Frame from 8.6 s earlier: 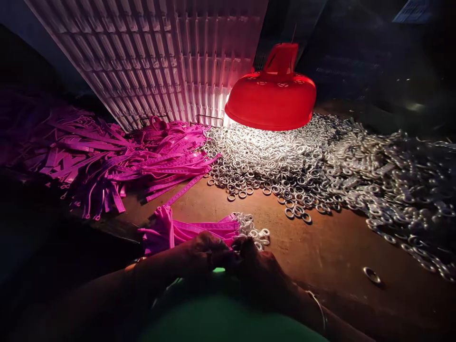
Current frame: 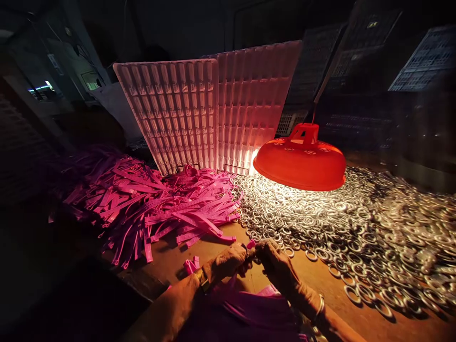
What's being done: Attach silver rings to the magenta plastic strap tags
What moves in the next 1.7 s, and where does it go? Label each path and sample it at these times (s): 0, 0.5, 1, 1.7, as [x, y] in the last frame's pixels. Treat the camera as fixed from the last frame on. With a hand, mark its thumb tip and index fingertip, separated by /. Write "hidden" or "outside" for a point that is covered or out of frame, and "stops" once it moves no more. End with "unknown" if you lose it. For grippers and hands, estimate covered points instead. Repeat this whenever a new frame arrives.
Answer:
magenta plastic strap tag: hidden [237, 273] [243, 274] [237, 283]
silver ring: hidden [267, 242] [265, 243] [264, 252]
right hand: [262, 255]/[259, 253] [268, 240]/[267, 240] [264, 248]/[258, 237] [265, 250]/[266, 255]

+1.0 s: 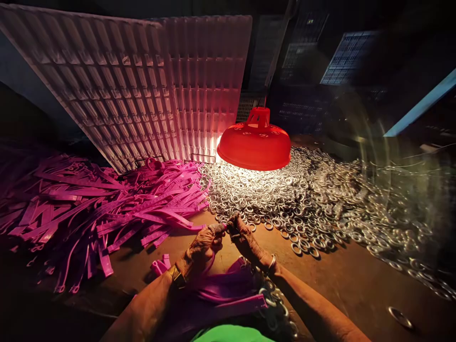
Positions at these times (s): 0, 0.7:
magenta plastic strap tag: [210, 260] [204, 272]
silver ring: [230, 225] [228, 235]
left hand: [226, 226]/[225, 231] [234, 232]/[224, 243]
right hand: [229, 231]/[225, 221] [229, 233]/[230, 237]

